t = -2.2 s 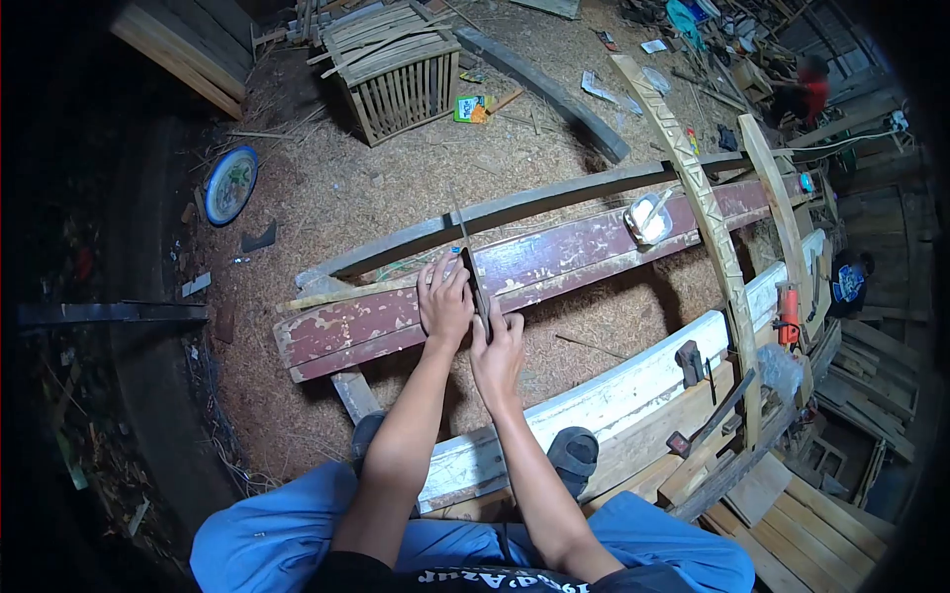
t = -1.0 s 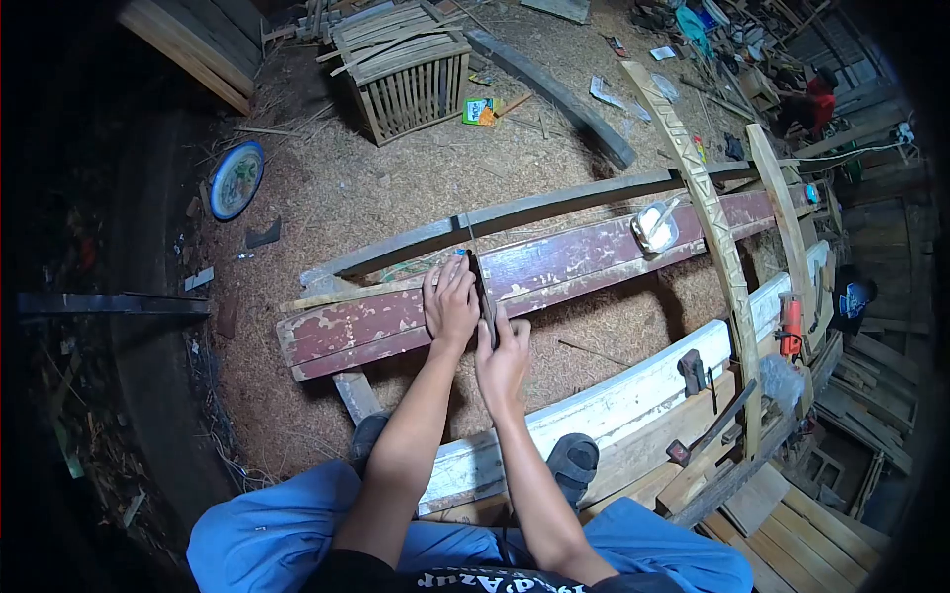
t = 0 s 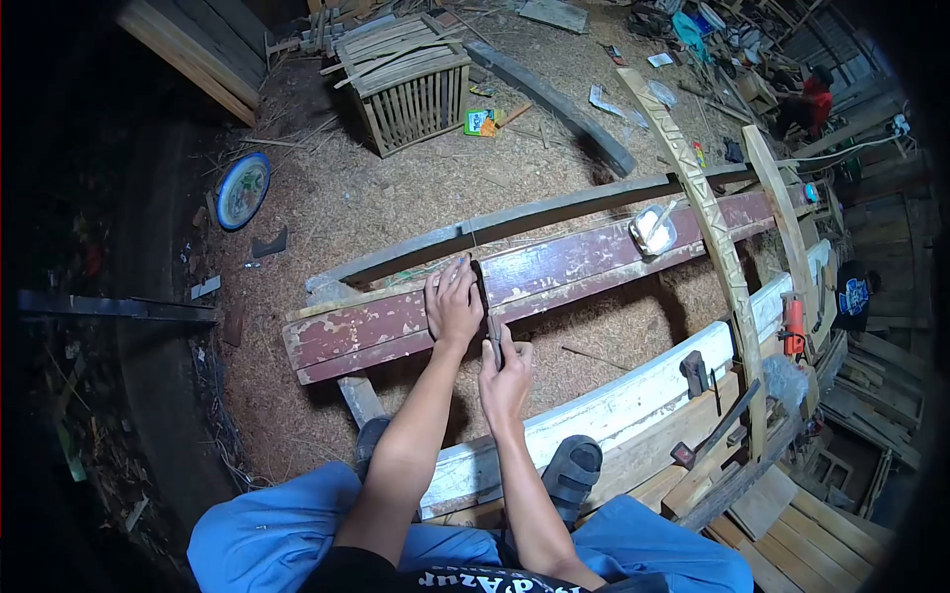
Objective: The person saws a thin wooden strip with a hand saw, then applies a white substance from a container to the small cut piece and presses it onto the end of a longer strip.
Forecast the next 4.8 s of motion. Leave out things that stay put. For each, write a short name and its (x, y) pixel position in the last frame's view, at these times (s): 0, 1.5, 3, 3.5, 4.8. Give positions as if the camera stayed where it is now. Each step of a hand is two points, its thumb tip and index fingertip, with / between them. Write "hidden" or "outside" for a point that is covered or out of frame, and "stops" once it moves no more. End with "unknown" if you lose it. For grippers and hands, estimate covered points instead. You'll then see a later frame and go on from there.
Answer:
hand saw: (485, 294) (514, 288) (482, 281) (479, 287) (483, 298)
left hand: (472, 280)/(473, 269) (471, 286)/(473, 276) (458, 244)/(453, 233) (454, 248)/(446, 228) (457, 249)/(446, 226)
right hand: (489, 341)/(504, 319) (508, 336)/(527, 322) (484, 330)/(500, 312) (479, 330)/(497, 311) (486, 348)/(501, 325)

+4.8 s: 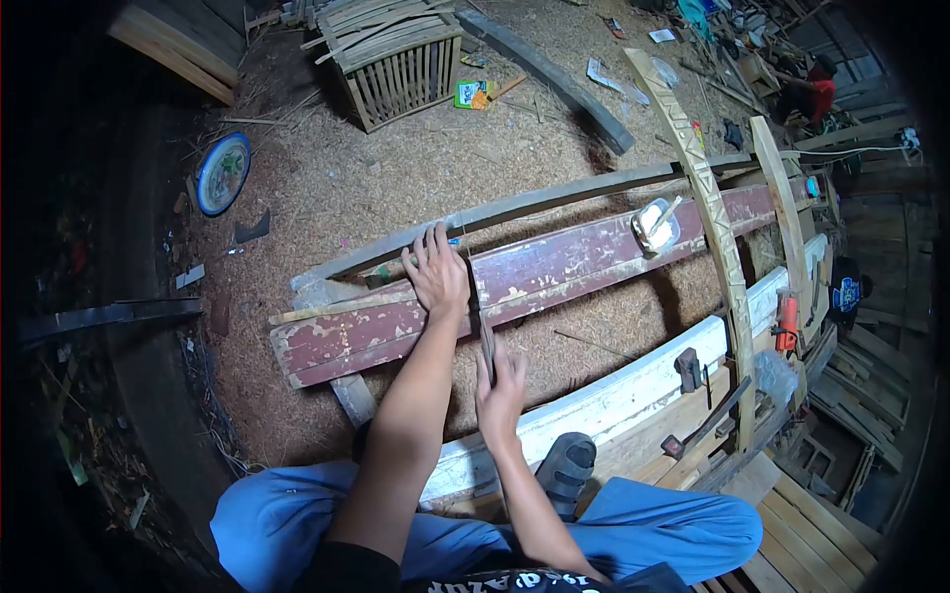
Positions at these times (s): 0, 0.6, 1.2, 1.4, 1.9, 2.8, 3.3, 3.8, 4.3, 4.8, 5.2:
hand saw: (479, 304) (475, 290) (483, 284) (486, 303) (493, 276) (486, 299) (484, 284) (481, 282) (488, 305) (482, 284) (484, 288)
right hand: (483, 356)/(498, 333) (477, 335)/(494, 311) (488, 327)/(504, 302) (492, 358)/(507, 338) (502, 332)/(517, 309) (493, 351)/(505, 329) (490, 327)/(503, 303) (491, 323)/(504, 298) (496, 349)/(507, 326) (490, 323)/(505, 300) (489, 327)/(501, 302)

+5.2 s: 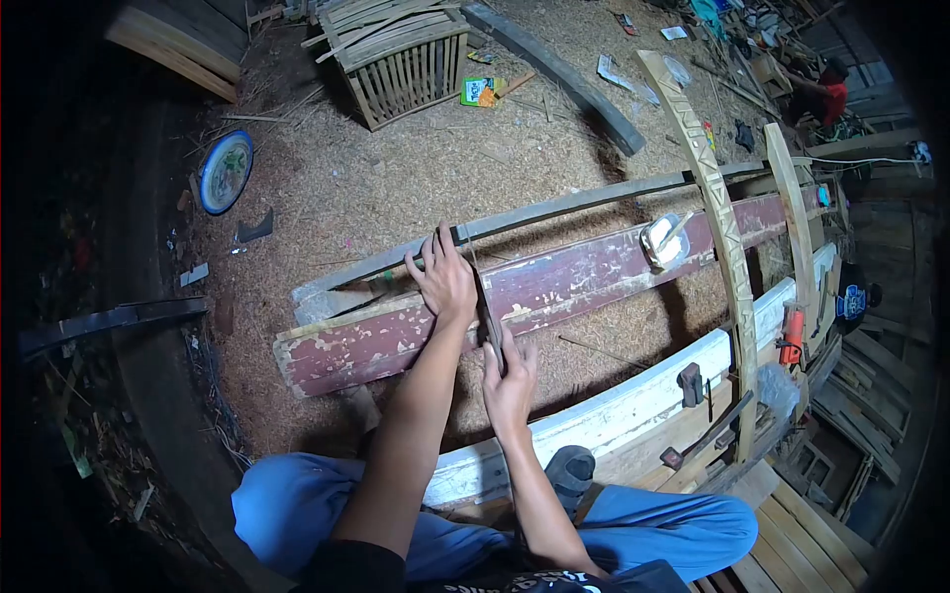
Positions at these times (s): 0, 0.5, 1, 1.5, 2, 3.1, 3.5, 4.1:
hand saw: (487, 308) (493, 333) (487, 305) (493, 324) (490, 307) (497, 337) (505, 335) (500, 326)
right hand: (491, 348)/(503, 323) (500, 376)/(515, 356) (489, 334)/(505, 310) (501, 368)/(513, 345) (495, 341)/(508, 321) (504, 373)/(516, 349) (514, 383)/(527, 361) (514, 387)/(527, 368)

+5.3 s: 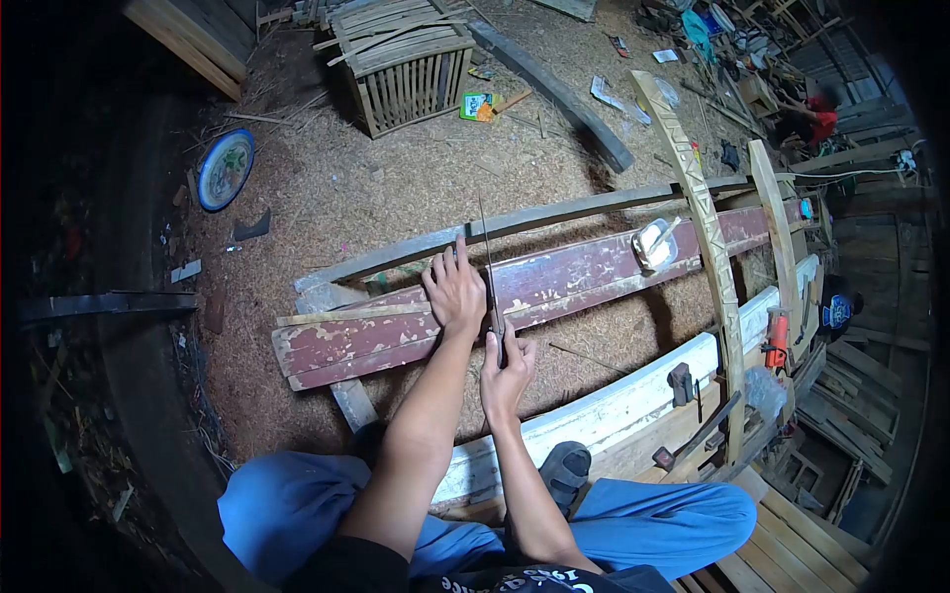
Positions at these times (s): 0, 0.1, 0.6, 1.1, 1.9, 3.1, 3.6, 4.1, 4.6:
hand saw: (493, 289) (492, 297) (494, 308) (502, 283) (520, 307) (513, 315) (493, 279) (492, 291) (517, 303)
right hand: (492, 335)/(507, 317) (490, 348)/(506, 328) (496, 355)/(511, 335) (508, 333)/(519, 317) (522, 365)/(537, 350) (518, 380)/(531, 368) (499, 328)/(510, 319) (494, 334)/(505, 328) (520, 362)/(530, 354)

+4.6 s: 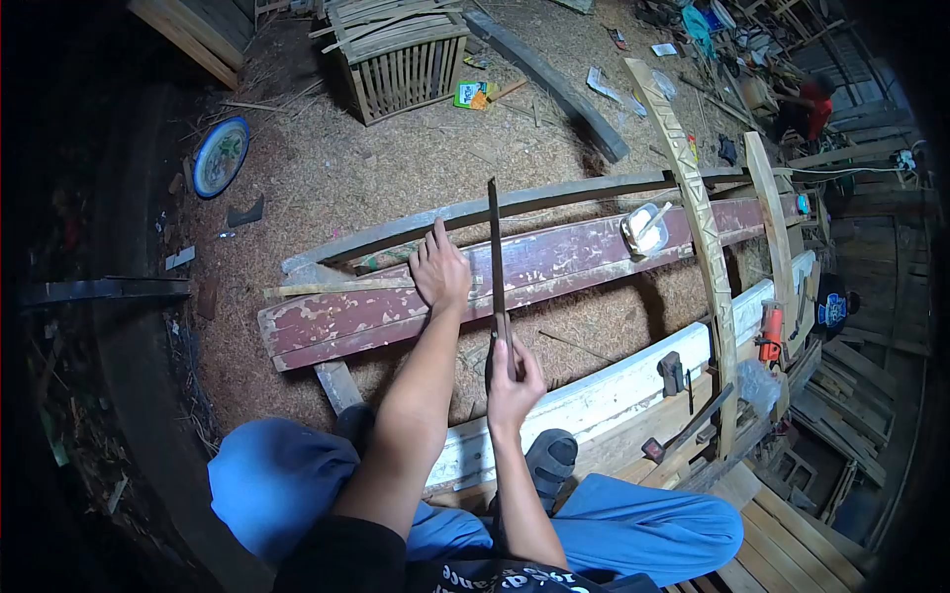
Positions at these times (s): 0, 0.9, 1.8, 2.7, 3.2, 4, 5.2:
hand saw: (499, 282) (478, 265) (477, 283) (482, 268) (480, 263) (495, 316) (519, 236)
right hand: (501, 341)/(511, 335) (488, 311)/(491, 309) (479, 336)/(487, 333) (485, 313)/(499, 304) (482, 311)/(495, 304) (497, 376)/(504, 371) (525, 279)/(535, 277)

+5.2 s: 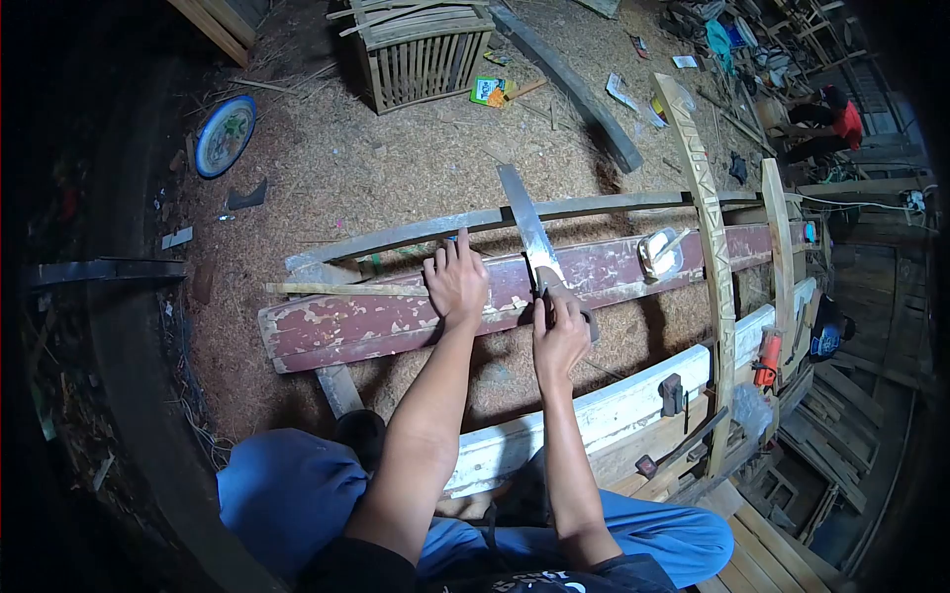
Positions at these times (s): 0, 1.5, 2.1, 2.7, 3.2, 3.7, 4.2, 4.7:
hand saw: (539, 252) (556, 271) stops
small cut wood piece: hidden hidden (723, 367) (735, 383) (762, 422) (745, 429) (747, 416) (748, 406)
left hand: (470, 247)/(460, 224) (537, 266)/(529, 238) (718, 378)/(712, 352) (732, 382)/(732, 372) (765, 422)/(763, 418) (749, 423)/(745, 418) (751, 407)/(749, 403) (753, 400)/(751, 393)
right hand: (543, 298)/(552, 296) (605, 332)/(614, 326) (730, 378)/(726, 370) (741, 392)/(739, 383) (754, 439)/(754, 441) (750, 447)/(741, 441) (760, 425)/(741, 425) (757, 410)/(759, 399)

